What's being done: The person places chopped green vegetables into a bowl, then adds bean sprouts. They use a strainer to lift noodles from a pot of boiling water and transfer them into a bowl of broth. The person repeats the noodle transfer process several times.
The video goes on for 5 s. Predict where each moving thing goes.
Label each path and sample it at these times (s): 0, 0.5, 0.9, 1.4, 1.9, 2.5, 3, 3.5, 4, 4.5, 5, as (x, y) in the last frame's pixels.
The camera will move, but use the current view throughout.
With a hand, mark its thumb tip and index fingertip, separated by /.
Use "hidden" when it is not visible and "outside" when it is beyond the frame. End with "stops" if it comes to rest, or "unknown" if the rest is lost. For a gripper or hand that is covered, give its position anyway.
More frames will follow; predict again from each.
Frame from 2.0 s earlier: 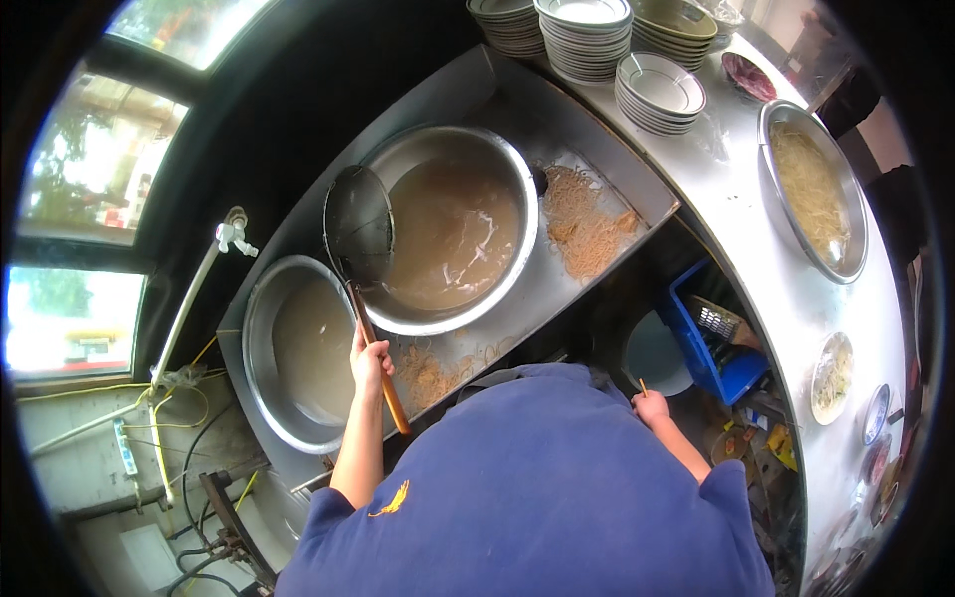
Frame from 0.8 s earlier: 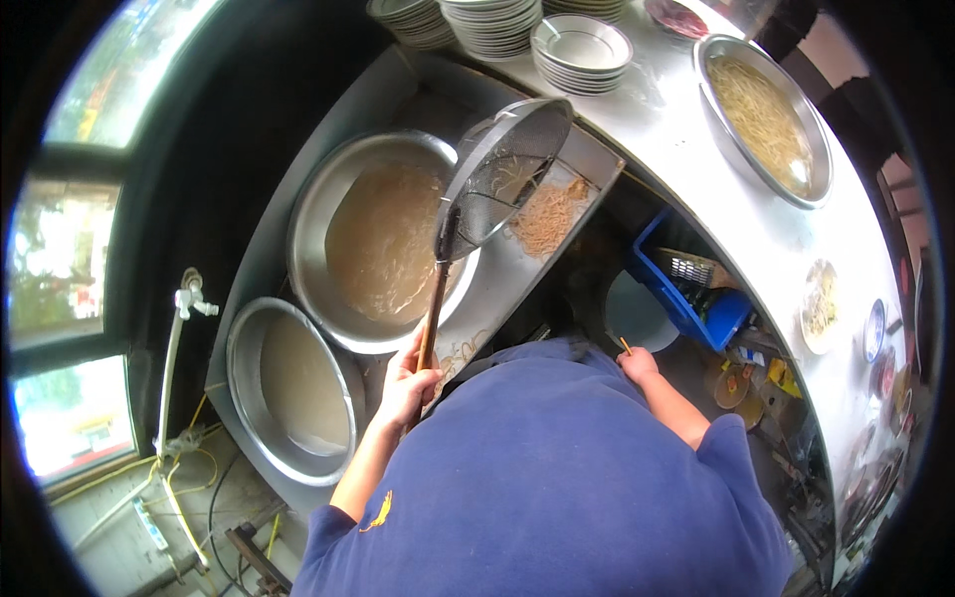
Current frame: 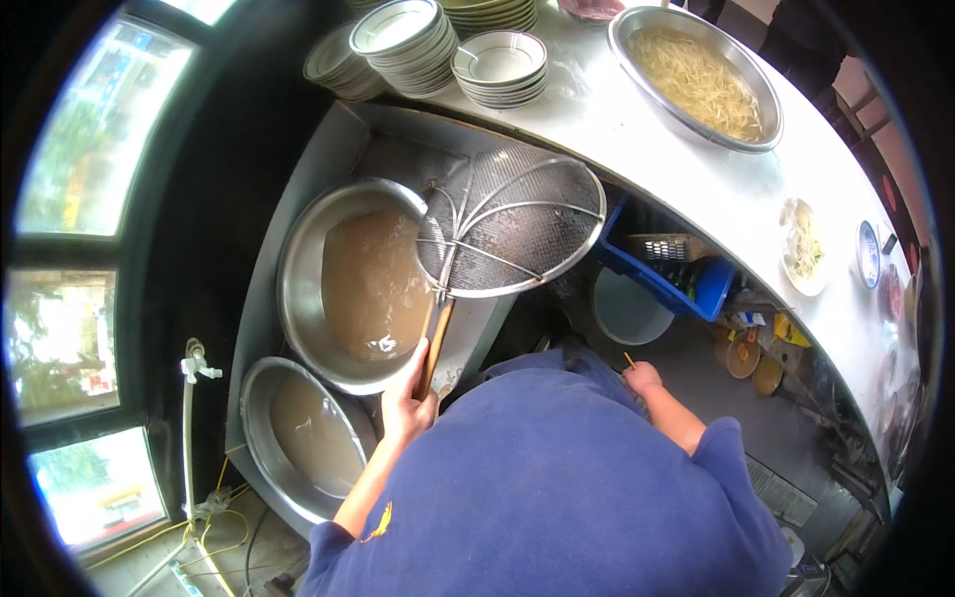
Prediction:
wire mesh strainer with wooden handle: (500, 234) (452, 226) (369, 175) (333, 273) (363, 309) stops
large round metal pot lid: hidden hidden hidden hidden hidden hidden (376, 590) (376, 590) (376, 590) (376, 590) (389, 572)
wooden chopsticks: (630, 361) (628, 354) (628, 353) (627, 353) (626, 343) (603, 399) (612, 396) (574, 390) (536, 406) (510, 478) (537, 477)
left hand: (423, 396)/(422, 347) (401, 397)/(391, 349) (389, 400)/(361, 340) (361, 386)/(362, 399) (393, 390)/(387, 378) (352, 421)/(362, 425) (483, 542)/(496, 529) (505, 577)/(504, 571) outside outside (369, 577)/(373, 576)
right hand: (626, 373)/(628, 377) (624, 367)/(627, 372) (625, 366)/(626, 372) (624, 368)/(627, 372) (626, 355)/(628, 359) (599, 414)/(604, 413) (608, 413)/(613, 417) (583, 405)/(586, 406) (546, 422)/(549, 422) (514, 488)/(519, 486) (539, 486)/(543, 486)

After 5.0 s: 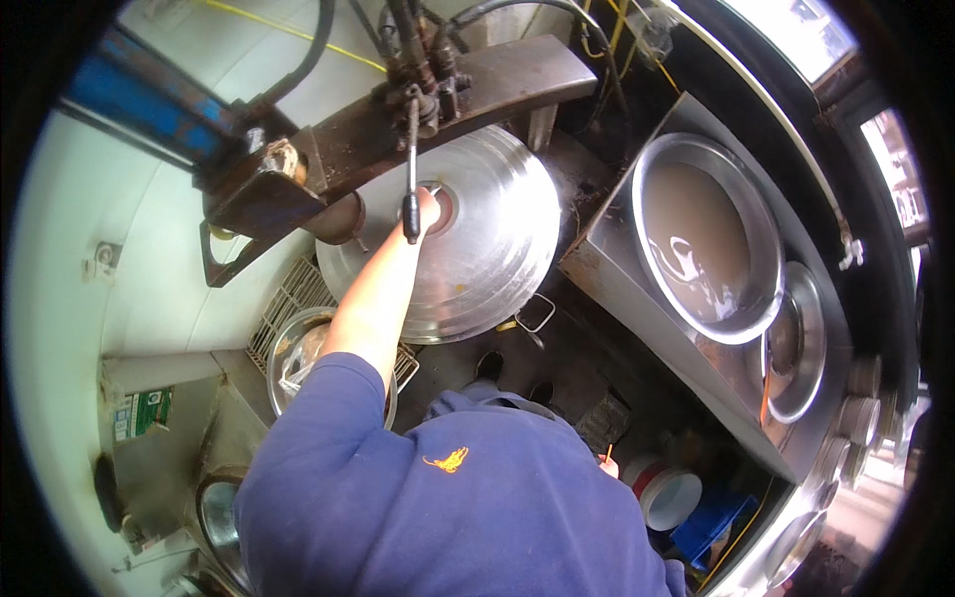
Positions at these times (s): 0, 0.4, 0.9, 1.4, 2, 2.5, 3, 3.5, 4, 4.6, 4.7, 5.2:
large round metal pot lid: (439, 231) (427, 256) (411, 281) (411, 291) (356, 342) (428, 346) (366, 421) (201, 423) (176, 410) (164, 433) stops
wooden chopsticks: (609, 455) (615, 466) (613, 451) (619, 451) (610, 454) (577, 401) (540, 426) (393, 456) (518, 381) (469, 132) (431, 146) (529, 225)
metal control lever with black grip: (412, 176) (412, 176) (412, 176) (412, 176) (412, 176) (412, 176) (412, 176) (412, 176) (412, 176) (412, 176) (424, 154) (469, 133)
left hand: (433, 198)/(428, 202) (419, 233)/(416, 232) (402, 255)/(394, 262) (403, 261)/(398, 267) (345, 323)/(343, 324) (424, 312)/(424, 317) (359, 381)/(364, 385) (200, 439)/(205, 435) (179, 435)/(185, 427) (217, 240)/(220, 241) (216, 232)/(223, 234) (142, 288)/(142, 292)
right hand: (595, 456)/(592, 458) (598, 469)/(595, 474) (599, 455)/(596, 460) (602, 454)/(599, 455) (594, 458)/(591, 461) (515, 407)/(529, 383) (490, 433)/(476, 400) (375, 438)/(358, 438) (509, 376)/(505, 370) (432, 137)/(481, 130) (398, 158)/(454, 154) (467, 184)/(475, 160)

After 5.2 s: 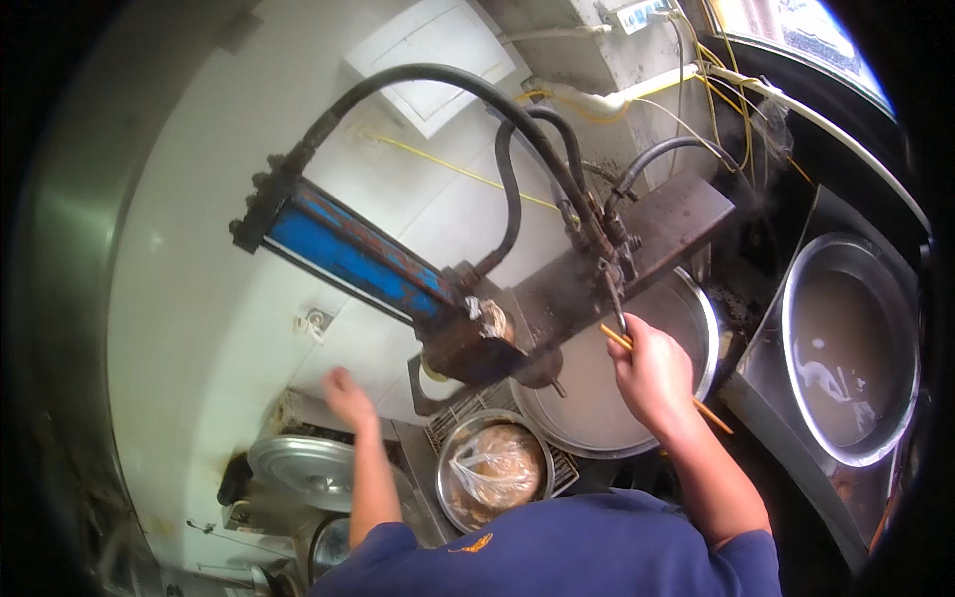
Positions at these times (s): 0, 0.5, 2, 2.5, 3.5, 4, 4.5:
left hand: (343, 368)/(340, 369) (392, 128)/(383, 120) (422, 326)/(431, 320) stops
right hand: (620, 346)/(627, 324) (637, 348)/(641, 323) (625, 338)/(635, 345) (625, 339)/(635, 346) (631, 345)/(635, 331) (628, 340)/(637, 343) (628, 342)/(637, 346)

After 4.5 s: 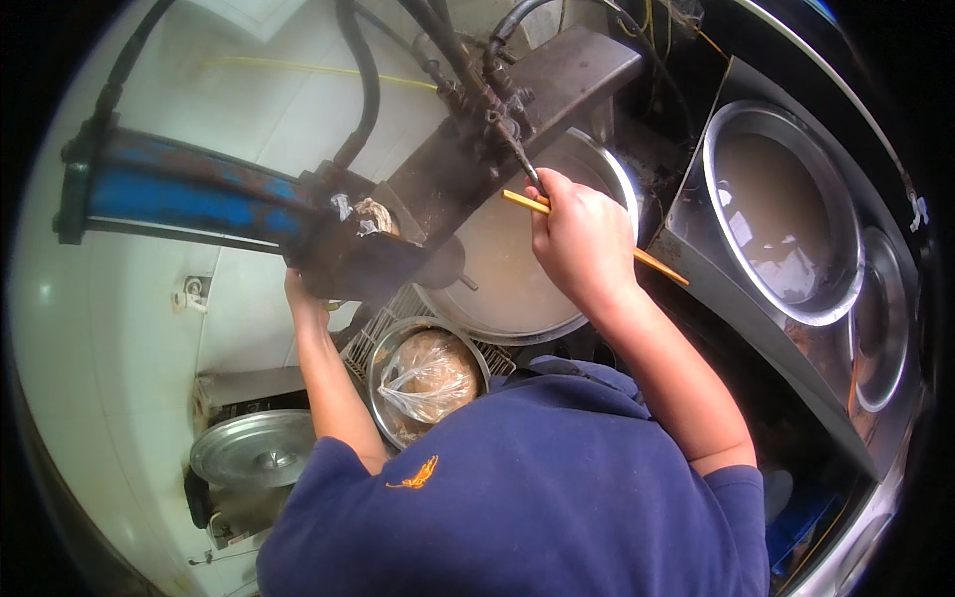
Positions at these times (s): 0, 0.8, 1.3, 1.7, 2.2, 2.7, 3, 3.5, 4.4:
wooden chopsticks: (595, 237) (594, 241) (594, 236) (595, 235) (595, 234) (593, 234) (575, 227) (589, 262) (462, 380)
left hand: (302, 256)/(310, 247) (218, 328)/(214, 316) outside outside outside (555, 517)/(599, 497) (575, 363)/(580, 360) (591, 287)/(583, 273) (460, 371)/(465, 356)
right hand: (537, 199)/(548, 202) (537, 200)/(546, 186) (542, 196)/(544, 181) (542, 195)/(545, 175) (541, 195)/(548, 180) (540, 196)/(547, 180) (538, 202)/(544, 191) (546, 223)/(564, 207) (546, 221)/(537, 217)

